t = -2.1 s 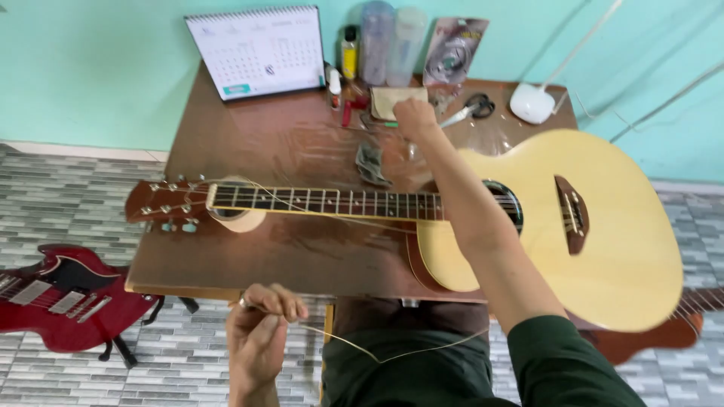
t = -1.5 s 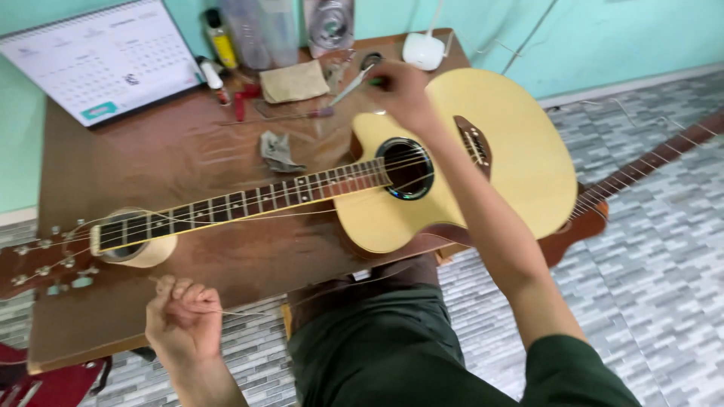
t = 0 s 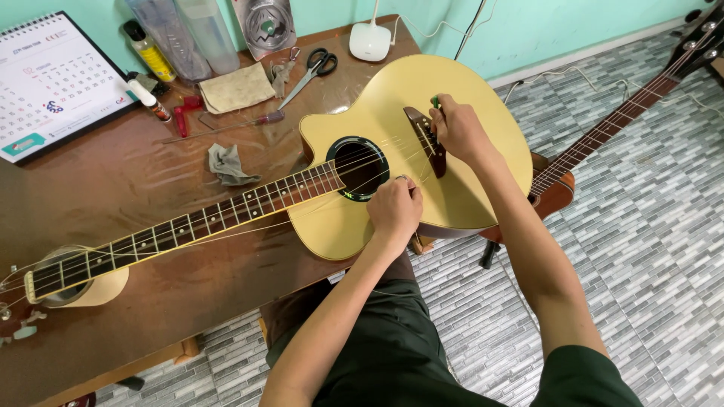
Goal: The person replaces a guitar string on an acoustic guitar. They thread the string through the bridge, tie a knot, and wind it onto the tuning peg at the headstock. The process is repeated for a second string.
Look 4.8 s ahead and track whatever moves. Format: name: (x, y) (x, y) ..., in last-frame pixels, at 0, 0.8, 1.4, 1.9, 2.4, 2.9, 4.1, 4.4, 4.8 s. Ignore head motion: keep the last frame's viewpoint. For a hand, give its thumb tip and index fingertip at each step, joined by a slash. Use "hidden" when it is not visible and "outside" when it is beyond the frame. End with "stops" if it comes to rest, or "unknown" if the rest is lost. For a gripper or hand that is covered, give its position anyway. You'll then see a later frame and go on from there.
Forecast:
small green-handled screwdriver: (437, 104) (441, 104) (427, 104) (443, 101) (441, 100) (435, 87) (445, 103) (418, 97) (429, 85)
right hand: (433, 108)/(433, 103) (435, 109)/(434, 100) (426, 109)/(428, 104) (439, 105)/(438, 101) (438, 106)/(437, 101) (434, 90)/(429, 92) (438, 106)/(439, 103) (418, 101)/(428, 108) (432, 86)/(427, 96)

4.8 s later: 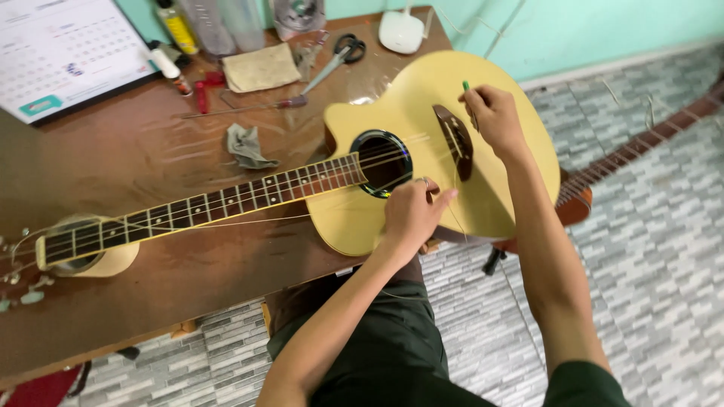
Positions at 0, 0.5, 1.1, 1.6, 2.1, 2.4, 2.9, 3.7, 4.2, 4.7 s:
small green-handled screwdriver: (467, 90) (340, 92) stops
loose bronze guitar string: (443, 243) (381, 276) (308, 316) (316, 298) (311, 309) (310, 317) (309, 318) (309, 324) (311, 326) (321, 333)
left hand: (450, 193)/(437, 197) (185, 309)/(209, 309) (0, 381)/(11, 404) (4, 374)/(22, 382) (10, 365)/(24, 370) (21, 359)/(31, 367) (35, 358)/(39, 369) (35, 359)/(47, 362) outside/(10, 392) (13, 386)/(12, 395)
right hand: (470, 91)/(462, 101) (353, 82)/(349, 83) (479, 140)/(482, 142) (473, 145)/(475, 153) (463, 144)/(463, 144) (471, 141)/(469, 145) (467, 134)/(469, 136) (471, 139)/(469, 146) (368, 74)/(364, 82) (432, 81)/(448, 92)

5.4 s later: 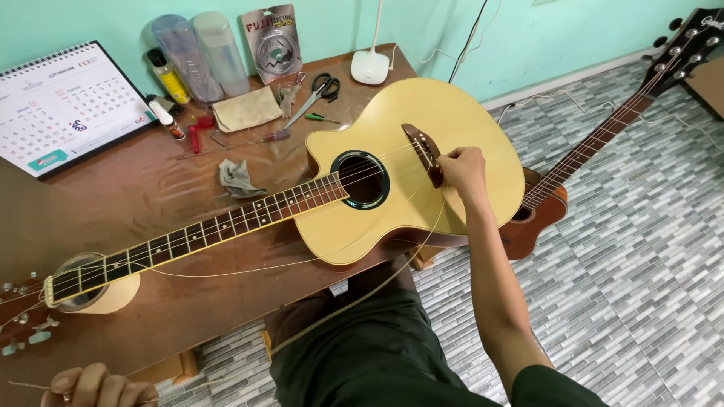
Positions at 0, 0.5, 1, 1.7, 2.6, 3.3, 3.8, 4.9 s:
loose bronze guitar string: (317, 324) (310, 330) (304, 328) (294, 388) (264, 377) (333, 304) (321, 311) (325, 317)
left hand: (51, 389)/(61, 390) (76, 371)/(79, 381) (83, 368)/(87, 374) (298, 301)/(309, 307) (248, 318)/(271, 326) (335, 301)/(313, 273) (306, 295)/(316, 300) (313, 289)/(324, 299)
right hand: (446, 165)/(441, 171) (441, 160)/(438, 165) (457, 150)/(458, 152) (359, 397)/(341, 376) (362, 304)/(357, 316) (342, 275)/(333, 272) (331, 298)/(331, 292) (351, 308)/(332, 293)

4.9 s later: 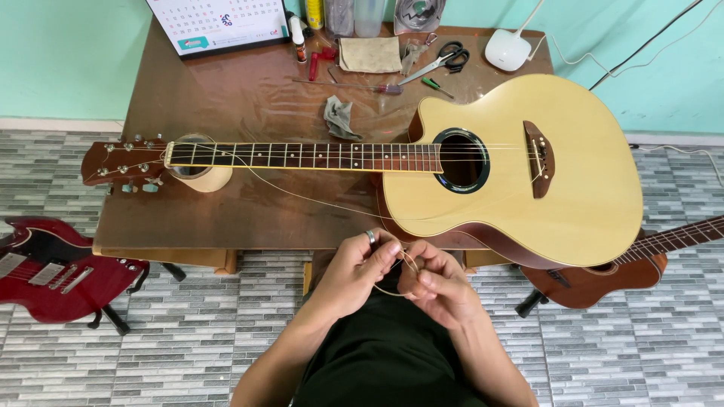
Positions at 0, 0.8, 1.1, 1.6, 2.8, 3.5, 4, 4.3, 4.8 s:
loose bronze guitar string: (395, 274) (406, 281) (404, 261) (398, 270) (358, 232) (373, 229) (380, 255) (387, 261) (332, 227)
left hand: (397, 243)/(401, 257) (411, 264)/(414, 281) (402, 245)/(410, 255) (394, 251)/(399, 271) (336, 207)/(349, 221) (351, 222)/(362, 243) (364, 229)/(370, 254) (375, 255)/(388, 259) (303, 223)/(313, 226)
right hand: (421, 276)/(405, 256) (422, 233)/(423, 236) (409, 257)/(426, 237) (448, 236)/(417, 251) (373, 292)/(364, 304) (361, 260)/(363, 246) (402, 243)/(393, 243) (407, 239)/(399, 241) (412, 284)/(407, 291)

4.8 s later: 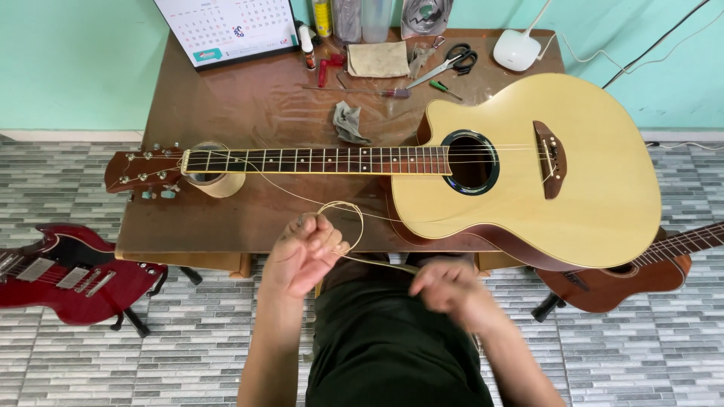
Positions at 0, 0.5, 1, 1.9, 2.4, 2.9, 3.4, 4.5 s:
loose bronze guitar string: (340, 228) (381, 217) (387, 240) (399, 236) (360, 200) (379, 218) (384, 224) (398, 240)
left hand: (312, 225)/(321, 227) (375, 223)/(389, 220) (379, 232)/(391, 236) (375, 222)/(391, 234) (334, 201)/(349, 202) (354, 207)/(361, 216) (358, 227)/(370, 242) (406, 237)/(415, 230)
right hand: (421, 285)/(416, 292) (387, 241)/(380, 226) (397, 234)/(388, 220) (430, 217)/(412, 206) (395, 264)/(391, 279) (430, 215)/(435, 198) (401, 242)/(405, 231) (416, 231)/(411, 226)

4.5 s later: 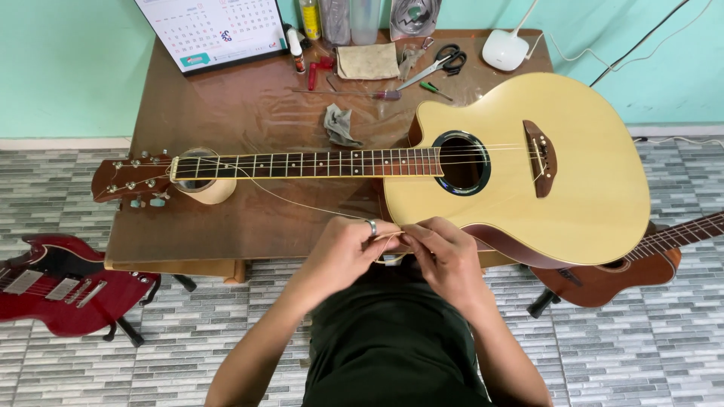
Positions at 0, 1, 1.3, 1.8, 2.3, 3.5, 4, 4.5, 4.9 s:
loose bronze guitar string: (389, 244) (390, 242) (391, 250) (389, 236) (384, 237) (379, 243) (387, 248) (385, 257) (371, 228)
left hand: (398, 242)/(406, 234) (377, 236)/(380, 222) (371, 243)/(378, 233) (382, 242)/(371, 221) (373, 232)/(369, 219) (362, 237)/(372, 235) (361, 244)/(379, 241) (375, 251)/(381, 258) (336, 223)/(346, 239)
right hand: (408, 235)/(402, 231) (407, 240)/(401, 242) (409, 236)/(403, 237) (409, 232)/(405, 229) (410, 230)/(399, 220) (391, 249)/(395, 226) (413, 238)/(399, 236) (398, 247)/(390, 234) (407, 268)/(405, 272)

